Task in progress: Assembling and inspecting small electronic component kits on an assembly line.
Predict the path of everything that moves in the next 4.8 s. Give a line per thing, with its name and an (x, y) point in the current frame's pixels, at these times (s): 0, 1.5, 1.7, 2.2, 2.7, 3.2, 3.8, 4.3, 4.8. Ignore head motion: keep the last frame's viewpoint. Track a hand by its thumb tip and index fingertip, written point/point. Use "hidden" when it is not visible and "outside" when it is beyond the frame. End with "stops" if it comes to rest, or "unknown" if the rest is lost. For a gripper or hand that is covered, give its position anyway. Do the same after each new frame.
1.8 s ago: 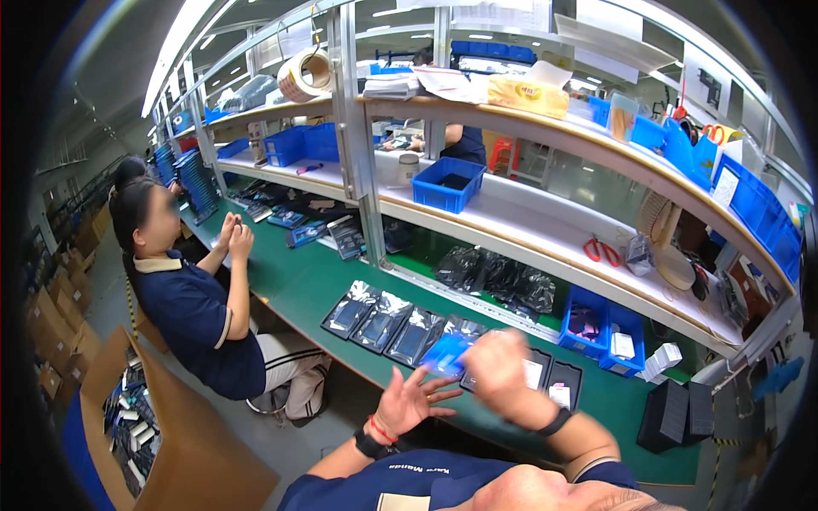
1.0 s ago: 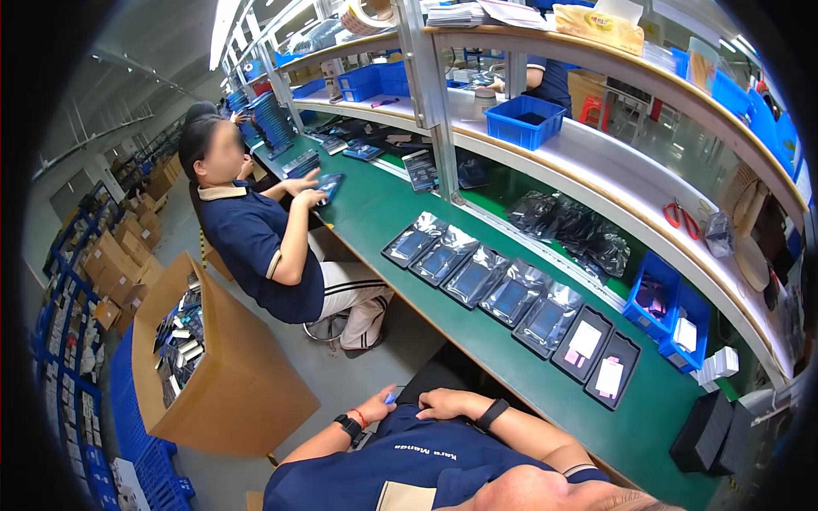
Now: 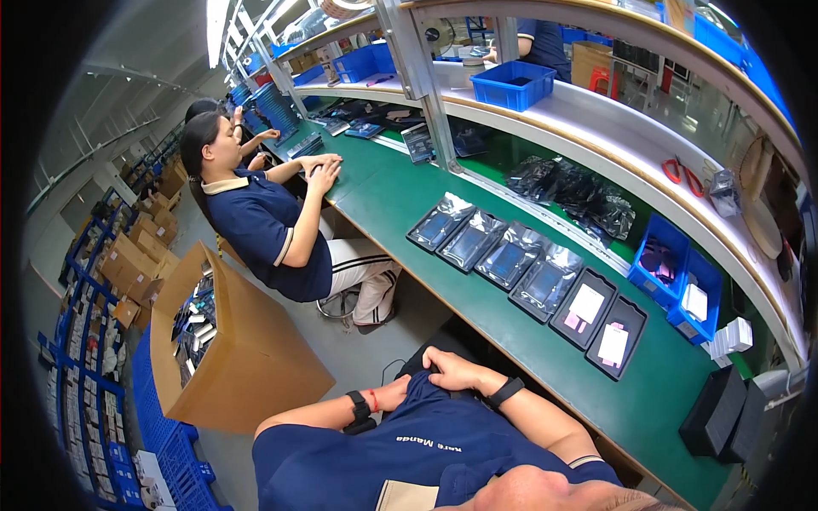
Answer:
screen in antistatic bag: hidden hidden hidden hidden hidden hidden hidden (574, 239) (593, 307)
screen in antistatic bag: hidden hidden hidden hidden hidden hidden hidden (579, 256) (626, 331)
left hand: (422, 402)/(431, 393) (377, 379)/(384, 381) (338, 277)/(353, 278) (434, 296)/(433, 287) (511, 328)/(529, 299) (518, 332)/(535, 305) (507, 301)/(512, 262) (563, 236)/(585, 251) (578, 335)/(598, 304)
right hand: (431, 380)/(429, 368) (432, 384)/(431, 371) (427, 375)/(429, 359) (458, 355)/(461, 339) (515, 189)/(517, 178) (528, 194)/(529, 191) (563, 183)/(555, 166) (593, 286)/(593, 270) (595, 383)/(610, 359)

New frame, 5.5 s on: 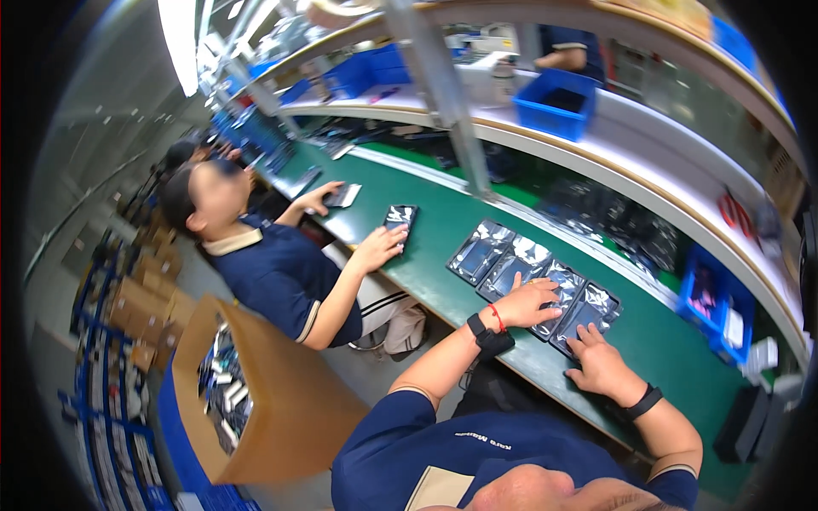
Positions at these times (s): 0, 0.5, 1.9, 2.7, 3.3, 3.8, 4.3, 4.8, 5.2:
black tray with bagged screen: (479, 253) (383, 203) hidden hidden hidden hidden hidden hidden hidden
black tray with bagged screen: (514, 270) (404, 215) (389, 195) (389, 195) (389, 195) hidden hidden hidden hidden
black tray with bagged screen: (552, 294) (428, 230) (403, 208) stops
black tray with cards: (534, 283) (451, 237) (432, 224) stops
black tray with cards: (587, 319) (476, 248) (466, 242) stops
screen in antistatic bag: (532, 278) (452, 235) (432, 224) stops
screen in antistatic bag: (589, 316) (475, 245) (466, 242) stops
stack of black trays: (740, 424) hidden (704, 403) (726, 427) stops
black plastic tray: hidden hidden hidden hidden hidden hidden (605, 335) (529, 287) (522, 283)
black plastic tray: hidden hidden hidden hidden hidden (622, 344) (596, 345) (606, 331) (600, 335)
black plastic tray: hidden hidden hidden hidden (638, 352) (668, 347) stops
left hand: (557, 317)/(557, 304) (475, 240)/(474, 234) (687, 427)/(685, 423) (640, 380)/(640, 365) (611, 362)/(618, 352) (609, 354)/(596, 356) (586, 343)/(577, 353) (544, 293)/(529, 293) (583, 315)/(565, 329)
right hand: (571, 375)/(573, 341) (468, 296)/(469, 263) (704, 421)/(709, 433) (649, 359)/(660, 362) (628, 356)/(628, 365) (616, 352)/(622, 357) (598, 341)/(596, 353) (618, 334)/(614, 344) (613, 335)/(609, 344)

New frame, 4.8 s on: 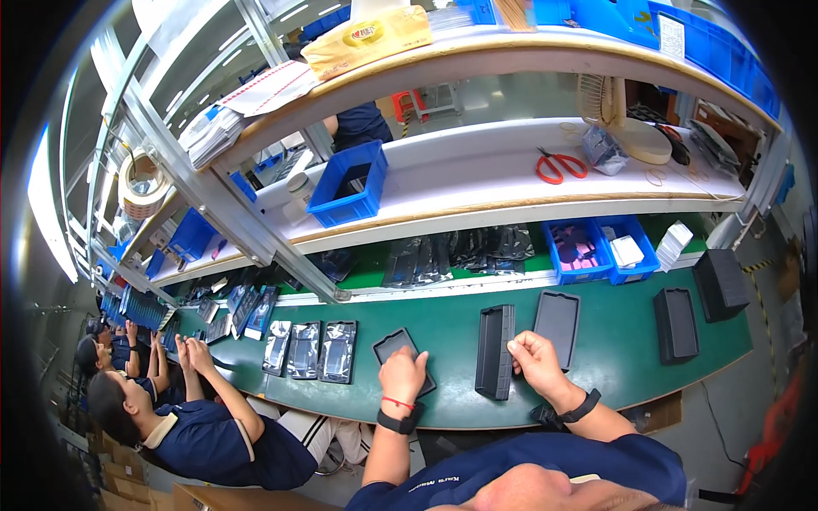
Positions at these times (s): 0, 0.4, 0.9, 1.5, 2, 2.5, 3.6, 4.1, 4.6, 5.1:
black plastic tray: (403, 362) (384, 365) stops
black plastic tray: hidden (470, 357) (444, 360) (420, 372) stops
black plastic tray: (495, 351) (494, 356) (517, 341) (514, 344) (506, 353) stops
black plastic tray: (555, 330) (555, 330) (555, 330) (555, 330) (566, 331) (558, 334) (512, 347) stops
black plastic tray: hidden hidden hidden hidden hidden hidden (626, 345) (588, 352) (557, 357) (552, 345)
black plastic tray: hidden hidden hidden hidden hidden hidden (623, 355) (625, 343) (627, 331) (626, 351)
left hand: (427, 351)/(416, 358) (469, 349)/(462, 369) (459, 363)/(450, 366) (476, 347)/(469, 365) (495, 383)/(498, 361) (563, 362)/(558, 351) (616, 346)/(609, 356) (632, 355)/(625, 356) (592, 340)/(581, 344) (624, 343)/(612, 357)
right hand: (510, 343)/(512, 353) (508, 345)/(510, 354) (531, 331)/(529, 339) (524, 332)/(522, 342) (575, 329)/(588, 323) (563, 354)/(572, 352) (622, 346)/(624, 352) (687, 343)/(687, 350) (651, 335)/(648, 340) (643, 337)/(642, 343)

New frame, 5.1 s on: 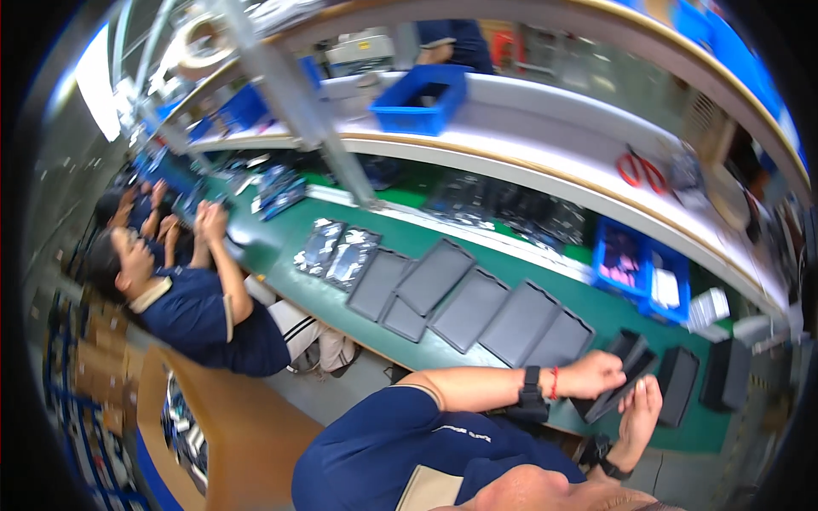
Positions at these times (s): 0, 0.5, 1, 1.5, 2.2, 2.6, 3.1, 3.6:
black plastic tray: (435, 276) (435, 276) (439, 275) (459, 306) (463, 313) stops
black plastic tray: (469, 308) (469, 308) (481, 300) (505, 322) (507, 332) stops
black plastic tray: (622, 386) (641, 381) (643, 381) (643, 381) (660, 372) (658, 374) stops
bunch of purple cards: hidden hidden hidden hidden hidden (619, 263) (614, 258) (533, 293)
left hand: (623, 376)/(607, 383) (590, 381)/(593, 367) (408, 320)/(399, 297) (398, 314)/(382, 292) (451, 354)/(448, 326) (444, 350)/(435, 328) (443, 350)/(437, 335) (471, 333)/(492, 323)
right hand: (643, 380)/(639, 386) (664, 390)/(669, 388) (446, 343)/(444, 306) (466, 371)/(462, 342) (640, 358)/(660, 341) (608, 276)/(614, 254) (612, 271)/(614, 250) (539, 287)/(539, 269)

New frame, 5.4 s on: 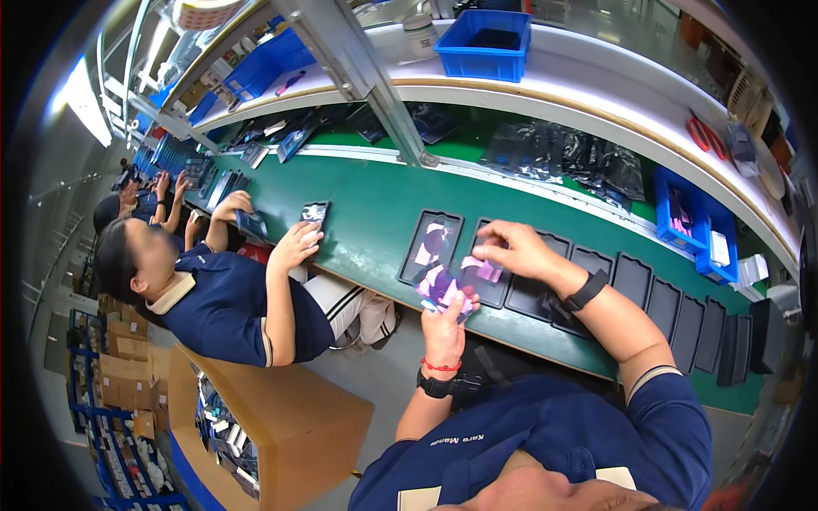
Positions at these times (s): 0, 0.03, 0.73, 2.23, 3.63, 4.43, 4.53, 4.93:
black plastic tray: (662, 313) (662, 313) (662, 313) (662, 313) (653, 328) (662, 321) stops
bunch of purple cards: (447, 293) (452, 291) (522, 273) (645, 303) hidden (655, 307) (656, 305) (681, 284)
purple printed card: hidden hidden (572, 284) (589, 293) stops
left hand: (454, 294)/(451, 282) (462, 293)/(459, 281) (527, 280)/(531, 268) (649, 323)/(654, 311) (664, 320)/(674, 299) (656, 311)/(658, 304) (655, 310)/(657, 303) (680, 290)/(680, 290)
right hand: (490, 245)/(492, 232) (488, 257)/(489, 247) (568, 276)/(572, 260) (673, 324)/(674, 326) (680, 359)/(691, 323) (683, 355)/(687, 332) (690, 350)/(695, 329) (689, 304)/(698, 269)

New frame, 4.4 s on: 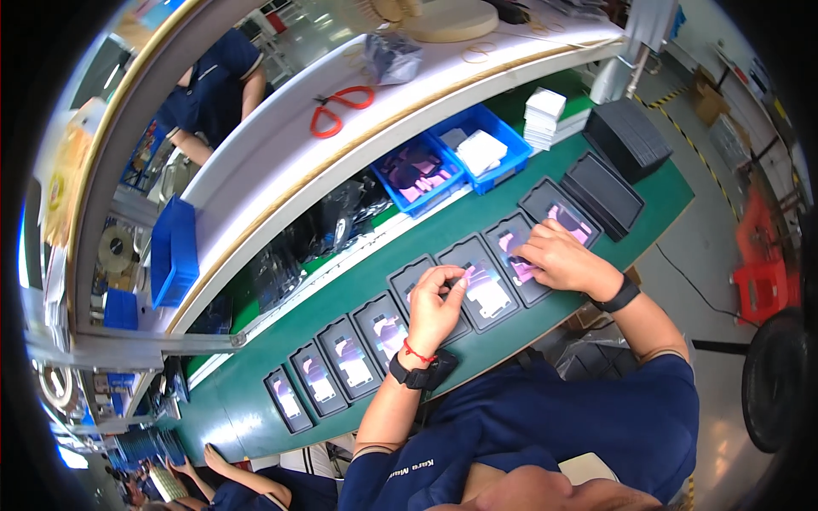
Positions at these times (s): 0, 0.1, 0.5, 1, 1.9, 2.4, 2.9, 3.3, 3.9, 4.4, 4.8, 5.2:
bunch of purple cards: (460, 280) (458, 279) (457, 243) (415, 180) hidden hidden hidden hidden hidden hidden hidden hidden
bunch of white cards: (481, 151) (481, 151) (481, 151) (478, 154) (453, 182) (348, 362) (317, 429) (325, 411) (324, 401) stops
white card: hidden hidden hidden hidden hidden (353, 336) (292, 401) stops
left hand: (463, 283)/(461, 274) (460, 284)/(458, 275) (467, 243)/(469, 239) (414, 176)/(401, 174) (440, 261)/(421, 230) (356, 357)/(358, 339) (322, 423)/(316, 413) (334, 406)/(316, 390) (333, 398)/(325, 387) (331, 402)/(324, 390) (320, 407)/(314, 399) (324, 403)/(318, 393)
right hand: (539, 272)/(518, 256) (539, 265)/(521, 250) (481, 250)/(451, 222) (473, 163)/(489, 142) (444, 204)/(449, 177) (354, 331)/(358, 326) (297, 392)/(290, 376) (321, 401)/(323, 399) (333, 385)/(327, 382) (328, 391)/(324, 385) (327, 373)/(327, 367) (330, 383)/(318, 374)

